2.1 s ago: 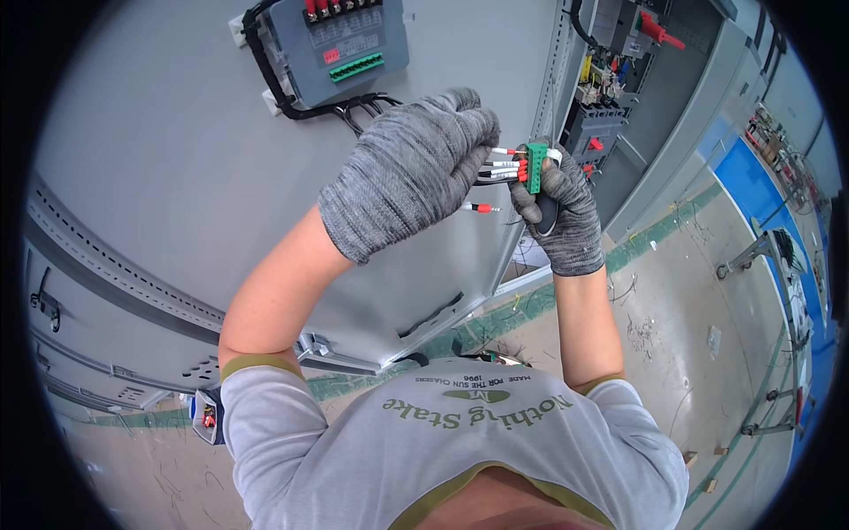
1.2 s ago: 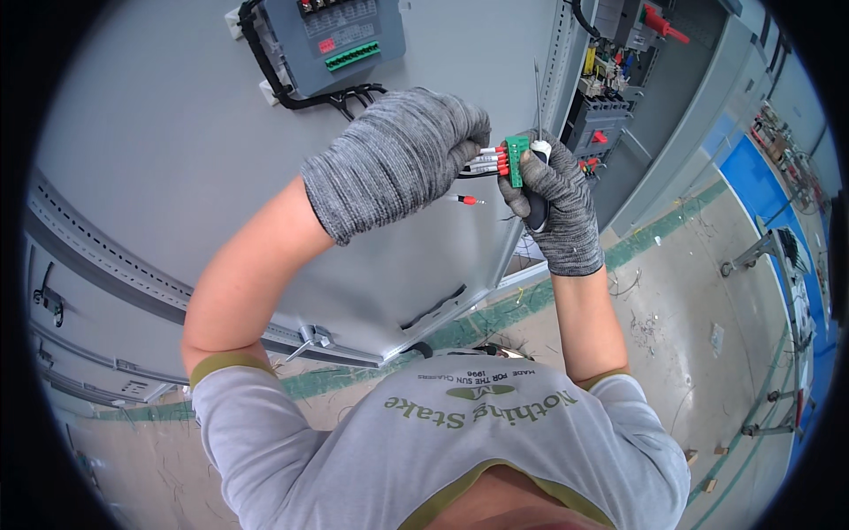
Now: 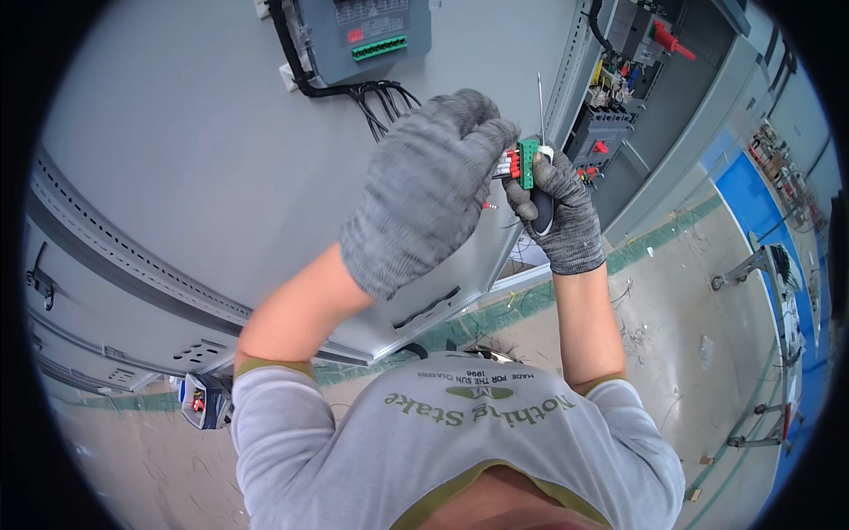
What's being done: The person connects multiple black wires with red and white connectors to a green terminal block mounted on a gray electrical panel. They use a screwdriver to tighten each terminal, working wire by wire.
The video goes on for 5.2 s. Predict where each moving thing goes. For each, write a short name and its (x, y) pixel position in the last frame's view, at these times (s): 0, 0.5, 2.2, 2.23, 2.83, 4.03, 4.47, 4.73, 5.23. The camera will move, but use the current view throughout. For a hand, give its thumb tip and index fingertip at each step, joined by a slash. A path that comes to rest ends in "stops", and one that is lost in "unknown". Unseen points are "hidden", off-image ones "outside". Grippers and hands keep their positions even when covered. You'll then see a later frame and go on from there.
green terminal block plug: (528, 162) (526, 165) (523, 172) (525, 172) (527, 142) (525, 133) stops
screwdriver with dark blue and white handle: (544, 156) (544, 158) (560, 154) (561, 152) (599, 183) (560, 173) (566, 164) (564, 167) (570, 174)
bundle of black wires with red and white ends: (395, 106) (421, 147) (423, 142) (425, 140) (423, 127) (424, 125) (426, 125) (422, 125) (431, 128)
single black wire with red and white end: (484, 205) (484, 205) (484, 205) (484, 205) (459, 154) stops
left hand: (479, 163)/(493, 147) (502, 179)/(502, 158) (502, 159)/(509, 157) (502, 157)/(508, 155) (509, 134)/(511, 134) stops
right hand: (543, 157)/(525, 155) (541, 160)/(520, 156) (531, 163)/(534, 158) (532, 162)/(535, 158) (607, 213)/(619, 163) (571, 240)/(563, 192) (579, 226)/(585, 151) (583, 225)/(597, 145) (591, 223)/(599, 148)

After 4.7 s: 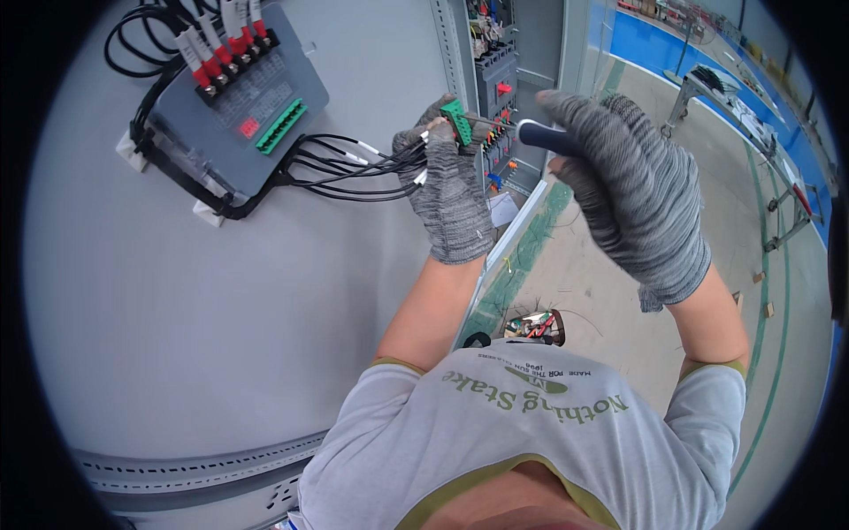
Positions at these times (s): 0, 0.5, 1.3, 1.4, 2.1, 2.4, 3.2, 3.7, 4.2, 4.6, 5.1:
green terminal block plug: (458, 121) (462, 118) (463, 124) (465, 120) (455, 126) (451, 125) (462, 125) (460, 125) (467, 128) (462, 128) (492, 146)
screwdriver with dark blue and white handle: (525, 131) (534, 134) (544, 138) (542, 139) (528, 150) (535, 148) (548, 146) (530, 145) (512, 137) (503, 140) (586, 133)
single black wire with red and white end: (419, 178) (427, 175) (423, 184) (425, 178) (415, 183) (417, 180) (425, 179) (421, 176) (428, 179) (424, 178) (441, 198)
left hand: (442, 126)/(440, 124) (448, 125)/(442, 125) (447, 126)/(445, 121) (449, 128)/(447, 113) (437, 135)/(435, 132) (438, 129)/(434, 121) (457, 128)/(443, 126) (445, 125)/(436, 125) (461, 129)/(446, 128) (458, 128)/(440, 124) (479, 150)/(466, 145)
right hand: (569, 172)/(547, 95) (577, 167)/(550, 96) (576, 185)/(564, 110) (574, 186)/(563, 112) (553, 199)/(543, 160) (563, 173)/(557, 157) (569, 157)/(562, 149) (564, 197)/(536, 164) (567, 179)/(530, 128) (551, 176)/(516, 134) (554, 159)/(551, 143)

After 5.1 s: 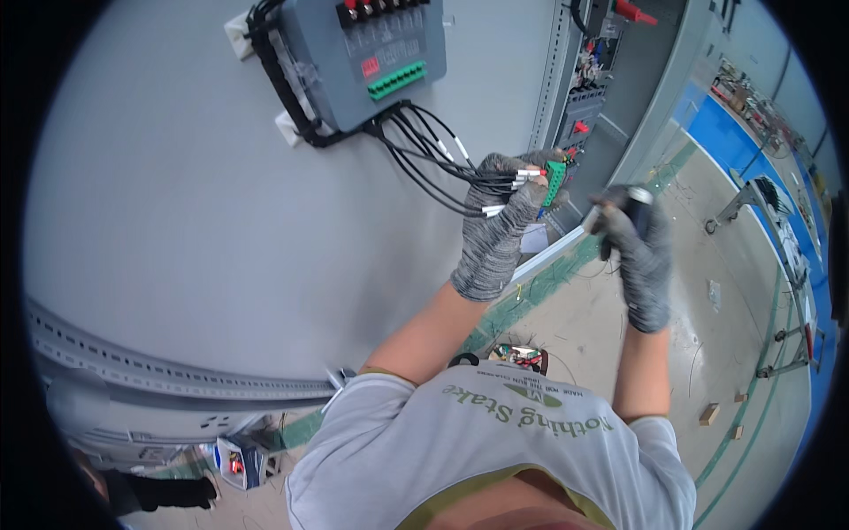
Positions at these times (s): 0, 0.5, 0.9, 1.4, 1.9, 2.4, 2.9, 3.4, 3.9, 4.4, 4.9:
green terminal block plug: (553, 182) (521, 205) (524, 199) (535, 210) (549, 226) (549, 226) (528, 202) (546, 174) (554, 179) (558, 188) (554, 199)
screwdriver with dark blue and white handle: (639, 201) (541, 185) (549, 180) (578, 140) (560, 136) (559, 135) (574, 197) (578, 176) (586, 174) (583, 169) (585, 178)
bundle of black wires with red and white ends: (442, 164) (430, 186) (438, 182) (522, 206) (522, 206) (522, 206) (489, 201) (526, 188) (539, 193) (519, 203) (525, 216)
single black wire with red and white end: (492, 211) (470, 229) (488, 218) (510, 168) (509, 163) (507, 166) (513, 165) (543, 170) (552, 176) (539, 177) (541, 189)
left hand: (542, 181)/(532, 171) (518, 224)/(502, 201) (471, 233)/(470, 220) (491, 175)/(481, 167) (489, 168)/(477, 164) (484, 176)/(479, 163) (486, 180)/(494, 165) (493, 190)/(521, 162) (500, 183)/(523, 159) (518, 185)/(528, 165) (526, 200)/(525, 185)
right hand: (603, 213)/(606, 198) (529, 194)/(519, 192) (532, 190)/(521, 189) (551, 166)/(536, 153) (534, 160)/(521, 158) (534, 159)/(523, 159) (558, 199)/(540, 192) (553, 184)/(539, 169) (561, 182)/(548, 175) (570, 173)/(552, 176) (564, 191)/(553, 186)

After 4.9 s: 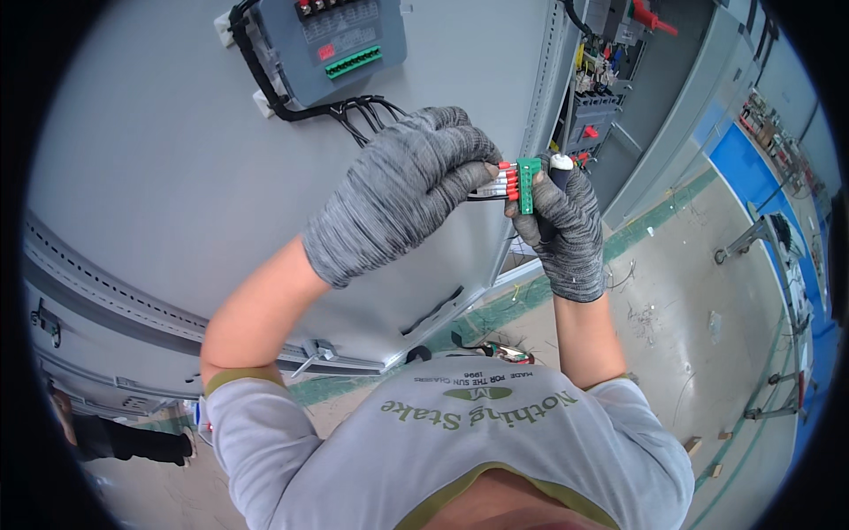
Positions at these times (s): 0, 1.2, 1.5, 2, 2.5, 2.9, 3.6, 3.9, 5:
green terminal block plug: (528, 184) (538, 196) (539, 190) (540, 183) (540, 184) (536, 178) (518, 176) (515, 193) (521, 219)
screwdriver with dark blue and white handle: (561, 166) (566, 171) (567, 168) (571, 156) (576, 157) (571, 150) (546, 151) (545, 170) (590, 248)
bundle of black wires with red and white ends: (486, 192) (372, 117) (375, 117) (380, 113) (382, 114) (374, 113) (417, 159) (412, 166) (419, 183)
single black wire with red and white end: (501, 166) (511, 185) (517, 176) (519, 168) (521, 170) (499, 178) (459, 193) (459, 193) (464, 218)
left hand: (484, 175)/(488, 161) (499, 184)/(493, 166) (505, 172)/(496, 155) (509, 167)/(499, 153) (512, 168)/(508, 148) (507, 169)/(502, 147) (467, 254)/(472, 237) (517, 230)/(506, 175) (521, 252)/(516, 195)
right hand: (536, 175)/(528, 171) (542, 188)/(529, 183) (545, 180)/(528, 177) (555, 157)/(536, 161) (550, 159)/(543, 160) (548, 153)/(536, 159) (534, 151)/(522, 163) (533, 168)/(522, 178) (616, 282)/(626, 259)

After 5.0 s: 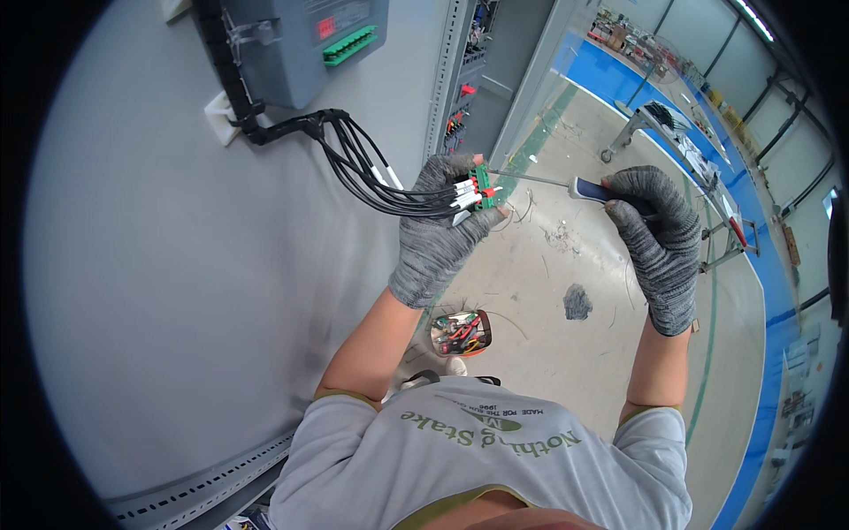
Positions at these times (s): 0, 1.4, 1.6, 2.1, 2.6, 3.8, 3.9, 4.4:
green terminal block plug: (484, 187) (502, 183) (503, 187) (506, 194) (510, 199) (512, 201) (514, 201) (524, 206)
screwdriver with dark blue and white handle: (581, 188) (579, 178) (602, 170) (603, 178) (609, 185) (599, 177) (611, 180) (616, 174)
bundle of black wires with red and white ends: (382, 185) (406, 198) (403, 197) (401, 202) (398, 200) (414, 201) (412, 203) (411, 195)
single black wire with red and white end: (466, 201) (487, 201) (485, 204) (488, 207) (490, 214) (499, 217) stops
left hand: (502, 216)/(479, 165) (523, 220)/(496, 168) (524, 225)/(496, 171) (526, 225)/(501, 174) (527, 232)/(503, 179) (526, 231)/(503, 181) (528, 233)/(504, 181) (538, 245)/(518, 185)
right hand: (613, 206)/(615, 187) (622, 195)/(622, 167) (637, 186)/(638, 162) (640, 196)/(639, 168) (645, 208)/(647, 179) (655, 159)/(651, 99) (665, 163)/(673, 99) (669, 199)/(697, 107)

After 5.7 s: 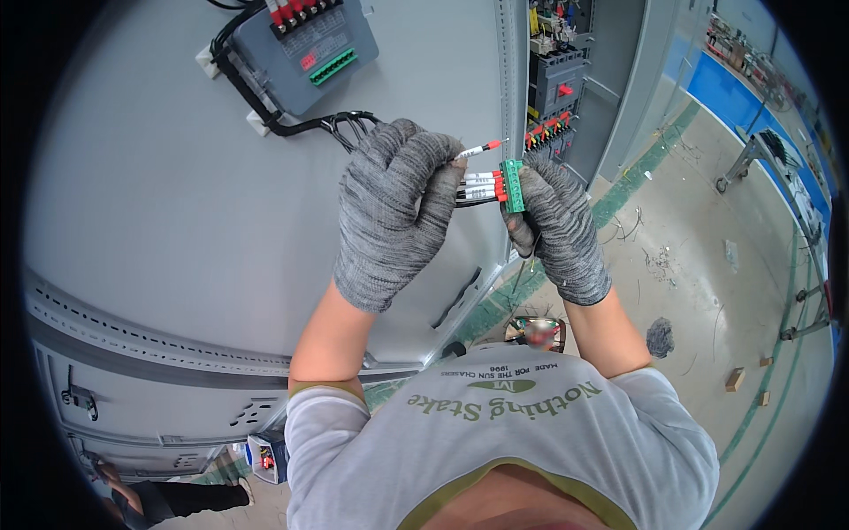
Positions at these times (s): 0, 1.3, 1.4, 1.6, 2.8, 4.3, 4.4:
green terminal block plug: (512, 185) (513, 180) (516, 179) (524, 174) (523, 167) (514, 164) (512, 164)
screwdriver with dark blue and white handle: (531, 236) (531, 229) (532, 229) (529, 240) (529, 219) (519, 223) (520, 215)
bundle of black wires with red and white ends: (462, 193) (469, 196) (473, 196) (478, 187) (367, 120) (360, 127) (359, 125)
single black wire with red and white end: (471, 151) (487, 161) (491, 163) (485, 154) (492, 150) (494, 152) (492, 157)
left hand: (453, 167)/(451, 153) (444, 173)/(460, 149) (450, 172)/(462, 148) (469, 159)/(468, 142) (480, 150)/(473, 143) (482, 162)/(480, 141) (475, 154)/(475, 134)
right hand: (522, 167)/(513, 186) (519, 163)/(507, 179) (521, 166)/(507, 174) (528, 161)/(514, 160) (528, 152)/(513, 152) (515, 149)/(506, 154) (517, 142)/(506, 151)

